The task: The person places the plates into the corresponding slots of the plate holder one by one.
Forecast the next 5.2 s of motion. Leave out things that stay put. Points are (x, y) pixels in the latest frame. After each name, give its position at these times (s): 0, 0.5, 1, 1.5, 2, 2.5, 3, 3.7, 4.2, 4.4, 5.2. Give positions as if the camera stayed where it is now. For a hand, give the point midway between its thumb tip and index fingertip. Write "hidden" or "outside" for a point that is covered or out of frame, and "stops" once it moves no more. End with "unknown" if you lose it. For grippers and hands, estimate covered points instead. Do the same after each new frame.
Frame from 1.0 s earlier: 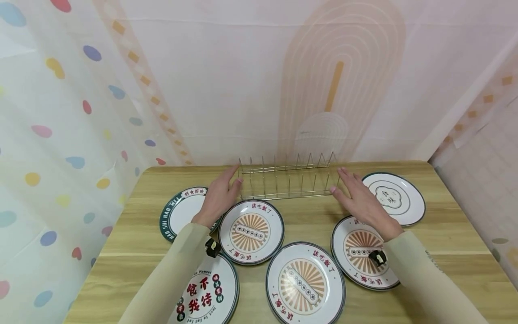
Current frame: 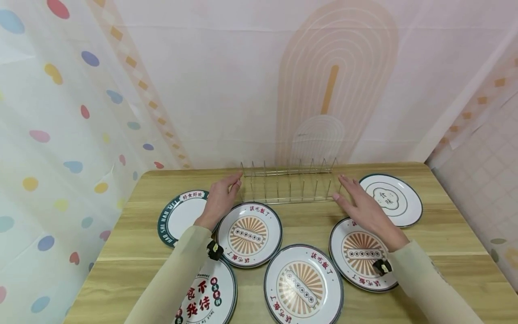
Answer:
white plate with orange sunburst: (364, 254) (364, 254) (364, 254) (364, 254) (364, 254) (364, 254) (364, 254) (367, 254) (371, 251) (373, 245) (370, 216)
right hand: (324, 184) (336, 189) (358, 202) (373, 213) (386, 226) (388, 237) (385, 240) (381, 241) (386, 239) (389, 235) (392, 218)

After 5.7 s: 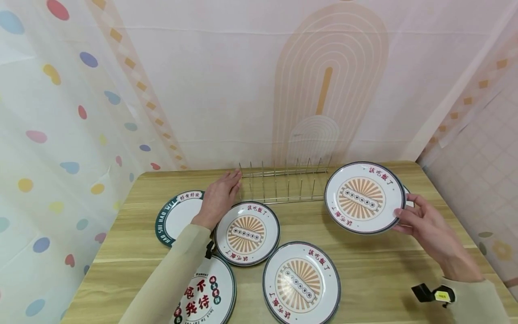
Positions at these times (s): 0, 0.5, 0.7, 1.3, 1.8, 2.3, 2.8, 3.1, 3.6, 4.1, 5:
white plate with orange sunburst: (364, 198) (365, 184) (366, 177) (362, 164) (352, 165) (345, 163) (338, 167) (336, 168) stops
right hand: (382, 204) (379, 187) (378, 183) (369, 172) (358, 171) (348, 168) (338, 171) (335, 171) (332, 172) (330, 173) (331, 182)

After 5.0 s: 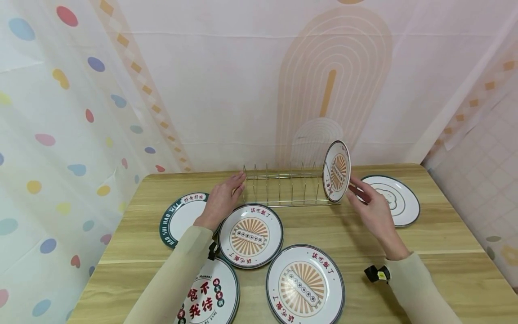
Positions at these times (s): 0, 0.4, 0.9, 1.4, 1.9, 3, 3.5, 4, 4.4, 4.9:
white plate with flower outline: (390, 200) (390, 200) (390, 200) (390, 200) (390, 200) (386, 201) (387, 201) (391, 203) (396, 204) (401, 200)
right hand: (335, 184) (351, 191) (387, 194) (417, 202) (416, 210) (401, 207) (401, 212) (400, 210) (410, 205) (417, 206)

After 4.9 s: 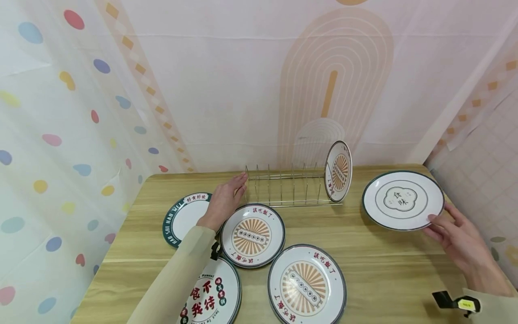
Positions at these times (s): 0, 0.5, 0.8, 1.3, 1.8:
white plate with flower outline: (402, 200) (408, 191) (410, 187) (408, 182) hidden
right hand: (418, 206) (424, 203) (426, 199) (425, 195) unknown

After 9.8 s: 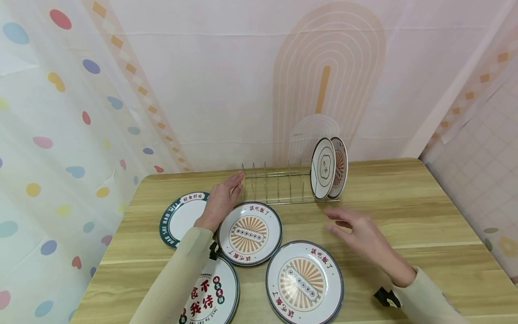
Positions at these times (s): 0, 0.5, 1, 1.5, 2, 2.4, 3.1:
white plate with orange sunburst: (304, 283) (304, 283) (304, 283) (304, 283) (305, 281) (305, 271) hidden
right hand: (313, 219) (307, 237) (306, 242) (301, 247) (301, 248) (308, 241) unknown

